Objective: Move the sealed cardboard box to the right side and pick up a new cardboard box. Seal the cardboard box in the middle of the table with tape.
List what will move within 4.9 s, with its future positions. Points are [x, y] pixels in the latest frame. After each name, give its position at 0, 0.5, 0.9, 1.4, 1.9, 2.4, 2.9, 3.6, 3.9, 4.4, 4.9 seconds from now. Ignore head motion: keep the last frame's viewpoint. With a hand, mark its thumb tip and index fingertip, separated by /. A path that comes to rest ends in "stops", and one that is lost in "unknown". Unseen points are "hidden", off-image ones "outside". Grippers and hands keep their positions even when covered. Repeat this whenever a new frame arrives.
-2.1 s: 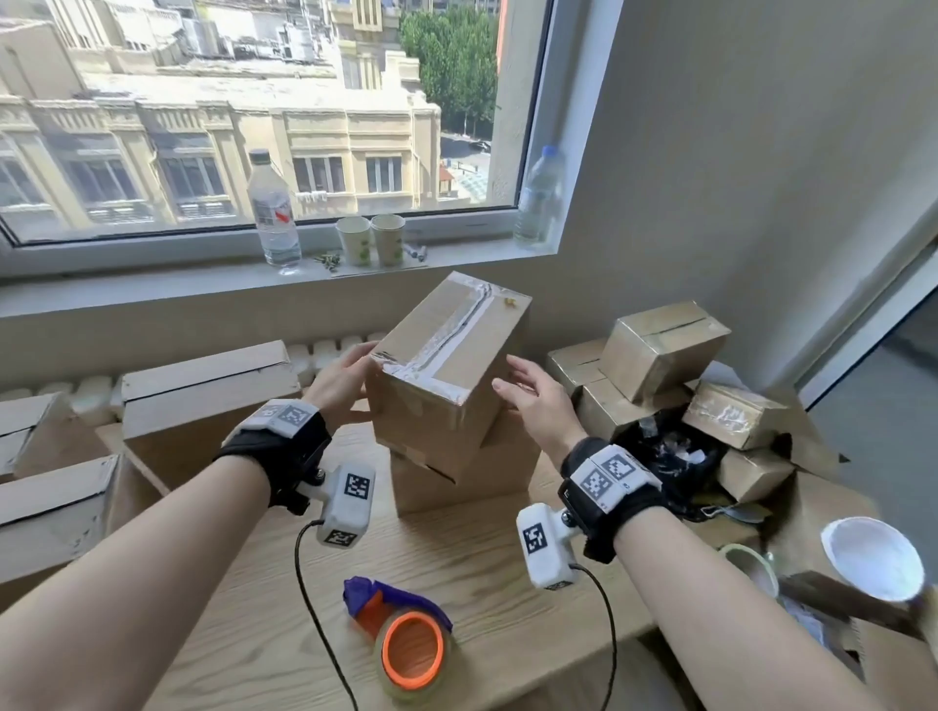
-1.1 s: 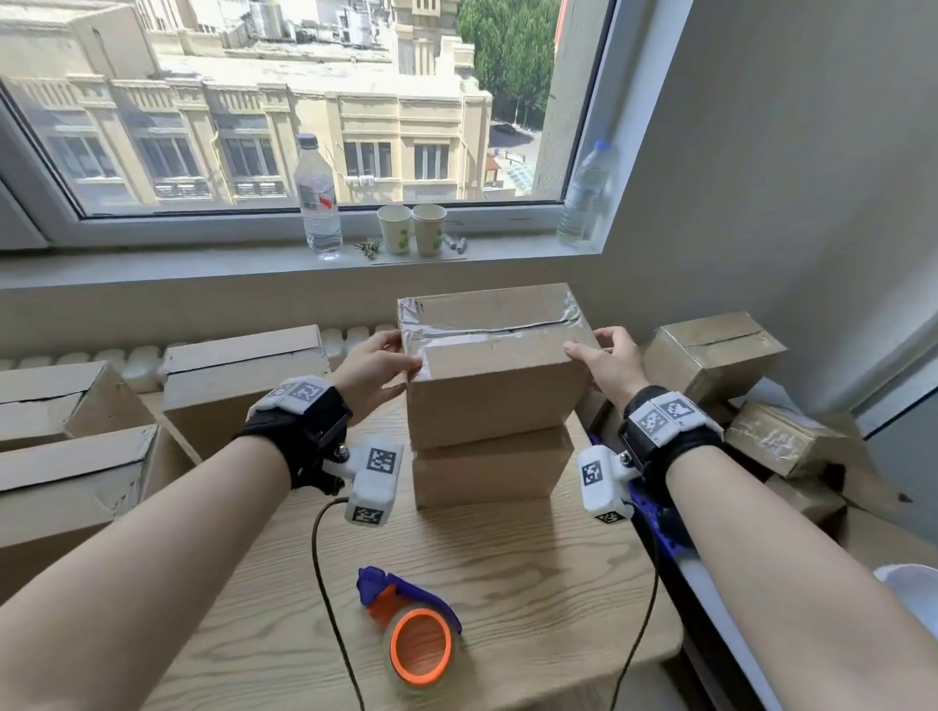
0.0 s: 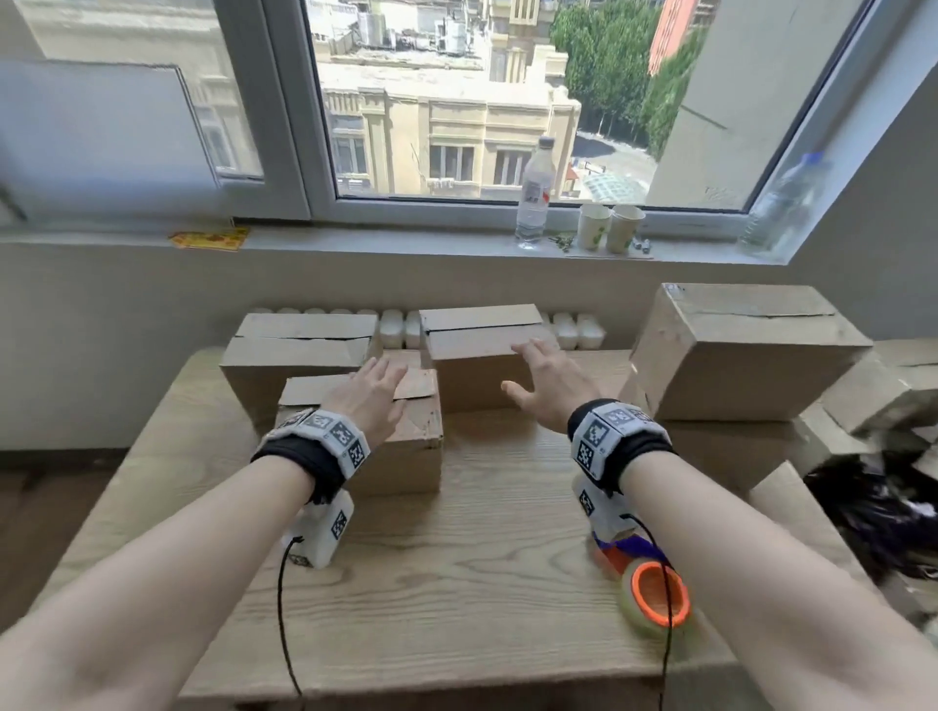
brown cardboard box: [369, 432] [360, 429] [389, 436] [482, 474] [489, 472] [476, 505] stops
orange and blue tape dispenser: [645, 578] [645, 578] [645, 578] [641, 573] [637, 568] [642, 550] [592, 453] [525, 429] [533, 430] [536, 436] [594, 452]
left hand: [404, 394]/[403, 355] [306, 445]/[305, 410] [332, 458]/[337, 426] [442, 492]/[441, 454] [480, 504]/[476, 447] [464, 520]/[468, 469] [468, 496]/[467, 451] [485, 410]/[484, 410] [484, 417]/[494, 416] [461, 416]/[460, 416] [433, 403]/[429, 406]
right hand: [503, 379]/[513, 340] [396, 442]/[409, 400] [431, 455]/[438, 418] [548, 509]/[550, 455] [625, 589]/[650, 573] [636, 565]/[646, 574] [608, 444]/[612, 462] [534, 428]/[537, 431] [541, 423]/[545, 430] [540, 421]/[556, 432] [581, 423]/[605, 439]

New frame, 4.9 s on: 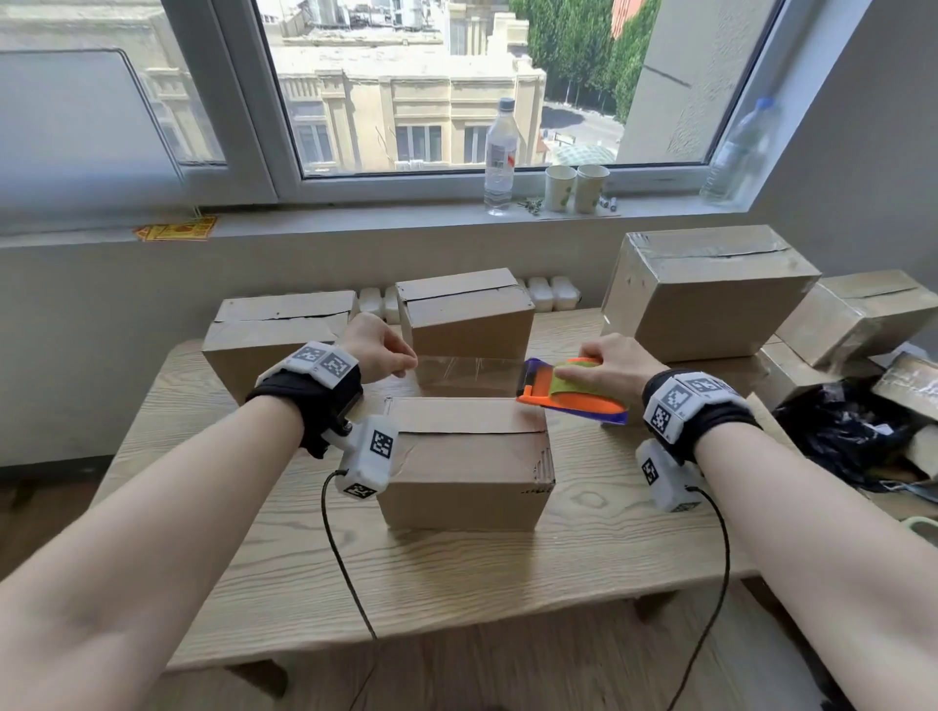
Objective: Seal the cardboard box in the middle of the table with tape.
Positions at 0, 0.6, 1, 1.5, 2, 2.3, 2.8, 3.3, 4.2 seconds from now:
orange and blue tape dispenser: [570, 391] [625, 429] [605, 440] [596, 447] [578, 458] [575, 460] [572, 462] [571, 465] [570, 453]
left hand: [415, 361]/[411, 365] [387, 394]/[383, 396] [362, 421]/[360, 421] [364, 429]/[364, 429] [375, 447]/[381, 443] [379, 447]/[378, 428] [391, 420]/[386, 389] [463, 480]/[453, 427] [558, 484]/[539, 418]
right hand: [555, 366]/[579, 378] [595, 390]/[623, 406] [573, 409]/[607, 420] [572, 423]/[596, 428] [552, 433]/[584, 445] [551, 433]/[580, 445] [552, 433]/[579, 441] [554, 436]/[578, 445] [549, 430]/[569, 438]

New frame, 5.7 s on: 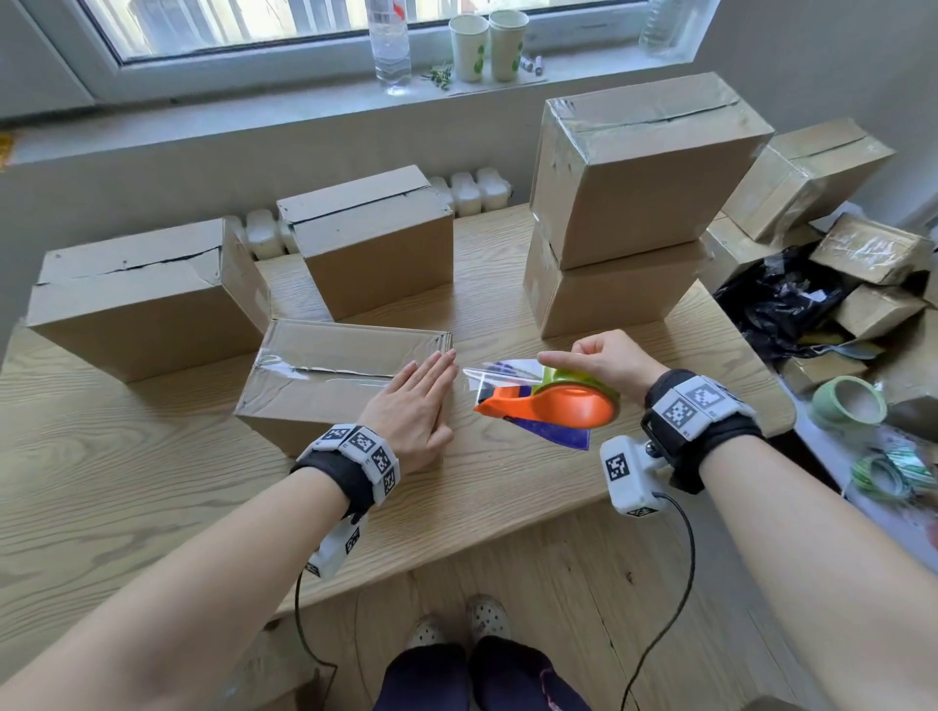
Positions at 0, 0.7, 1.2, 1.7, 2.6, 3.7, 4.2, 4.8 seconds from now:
brown cardboard box: [346, 387] [346, 386] [345, 385] [346, 385] [344, 386] [394, 363] [360, 368] [362, 368]
orange and blue tape dispenser: [545, 400] [571, 406] [534, 389] [530, 384] [528, 395] [533, 371] [486, 383] [464, 366]
left hand: [448, 423]/[458, 358] [445, 423]/[459, 357] [448, 423]/[461, 356] [459, 426]/[461, 355] [450, 429]/[461, 358] [416, 449]/[448, 428] [356, 392]/[394, 346] [399, 340]/[401, 340]
right hand: [537, 358]/[582, 369] [555, 362]/[602, 378] [531, 342]/[577, 359] [531, 338]/[574, 358] [530, 349]/[568, 371] [536, 318]/[556, 350] [472, 331]/[509, 355] [432, 325]/[488, 336]

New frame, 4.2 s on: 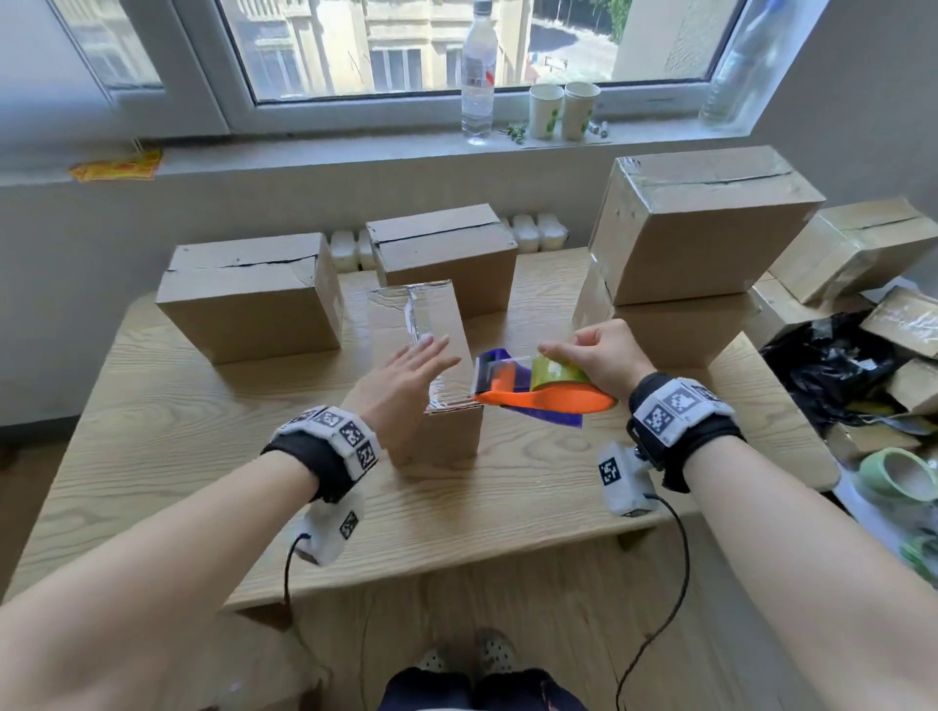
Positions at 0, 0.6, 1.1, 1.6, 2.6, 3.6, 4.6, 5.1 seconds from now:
orange and blue tape dispenser: [544, 390] [529, 370] [516, 365] [556, 374] [544, 414] [541, 422] [605, 440] [588, 426]
left hand: [426, 385]/[464, 350] [473, 342]/[474, 343] [427, 352]/[417, 326] [393, 369]/[385, 364] [388, 402]/[361, 412] [482, 425]/[487, 375] [468, 452]/[482, 390] [486, 447]/[490, 384]
right hand: [536, 342]/[567, 367] [504, 332]/[554, 344] [515, 323]/[541, 344] [535, 342]/[562, 357] [500, 388]/[547, 381] [500, 387]/[550, 386] [581, 399]/[605, 422] [569, 381]/[621, 392]

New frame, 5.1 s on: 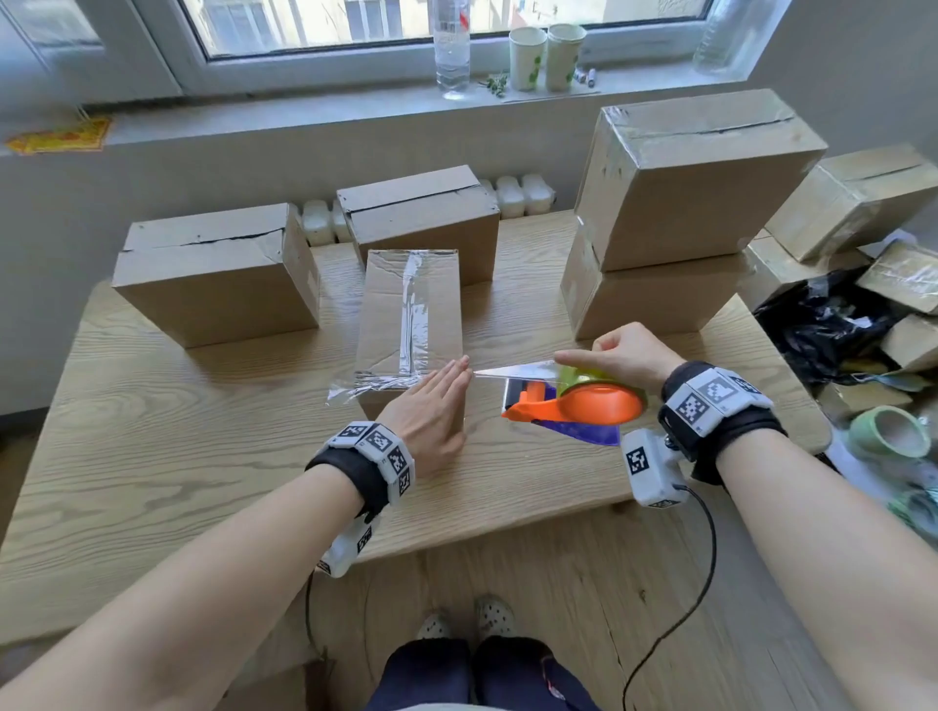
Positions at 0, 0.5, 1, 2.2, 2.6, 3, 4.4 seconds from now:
orange and blue tape dispenser: [573, 402] [531, 388] [519, 377] [492, 411] [493, 419] [492, 429] [426, 435]
left hand: [470, 426]/[471, 361] [456, 430]/[473, 364] [454, 428]/[474, 363] [389, 419]/[365, 372] [385, 414]/[364, 372] [379, 405]/[360, 368] [366, 397]/[376, 373]
right hand: [553, 356]/[607, 365] [546, 344]/[592, 357] [542, 341]/[579, 358] [513, 424]/[530, 426] [510, 466]/[529, 463] [519, 450]/[523, 454] [480, 394]/[471, 372]

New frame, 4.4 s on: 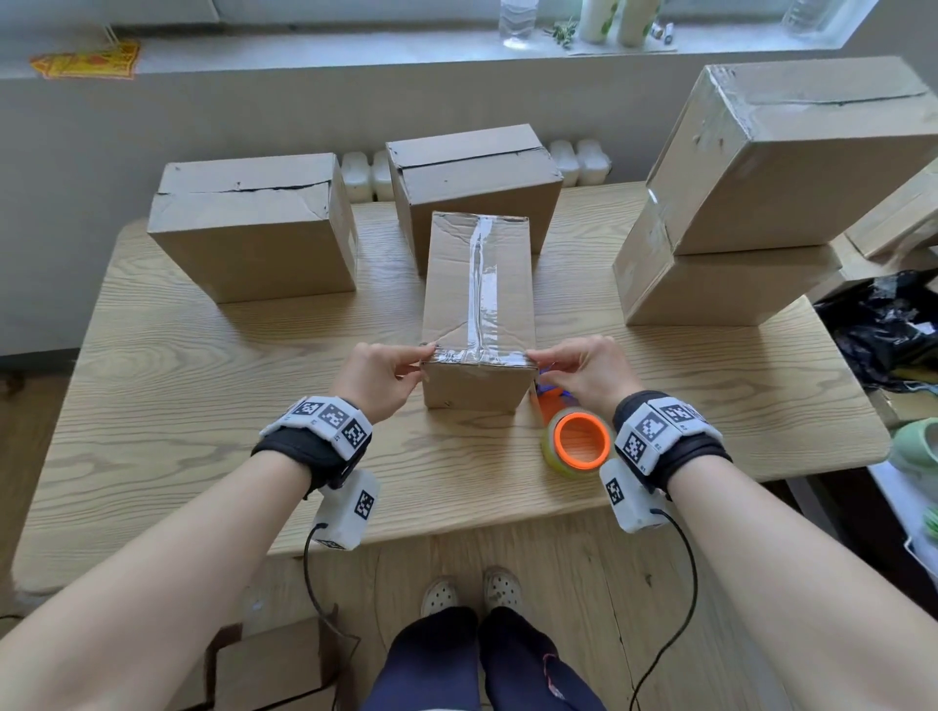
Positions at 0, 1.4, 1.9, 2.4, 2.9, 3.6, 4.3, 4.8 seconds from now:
brown cardboard box: [479, 311] [461, 307] [450, 312] [449, 331] [417, 342] [412, 332] [445, 332] [469, 336]
left hand: [416, 372]/[428, 348] [406, 354]/[406, 345] [476, 388]/[409, 314] [429, 405]/[400, 327] [362, 400]/[353, 321] [386, 387]/[390, 374] [441, 394]/[420, 371] [453, 373]/[454, 330]
right hand: [537, 379]/[529, 355] [496, 366]/[492, 323] [492, 371]/[466, 331] [473, 383]/[423, 322] [502, 361]/[461, 292] [484, 309]/[492, 264] [515, 359]/[514, 332] [528, 369]/[536, 389]

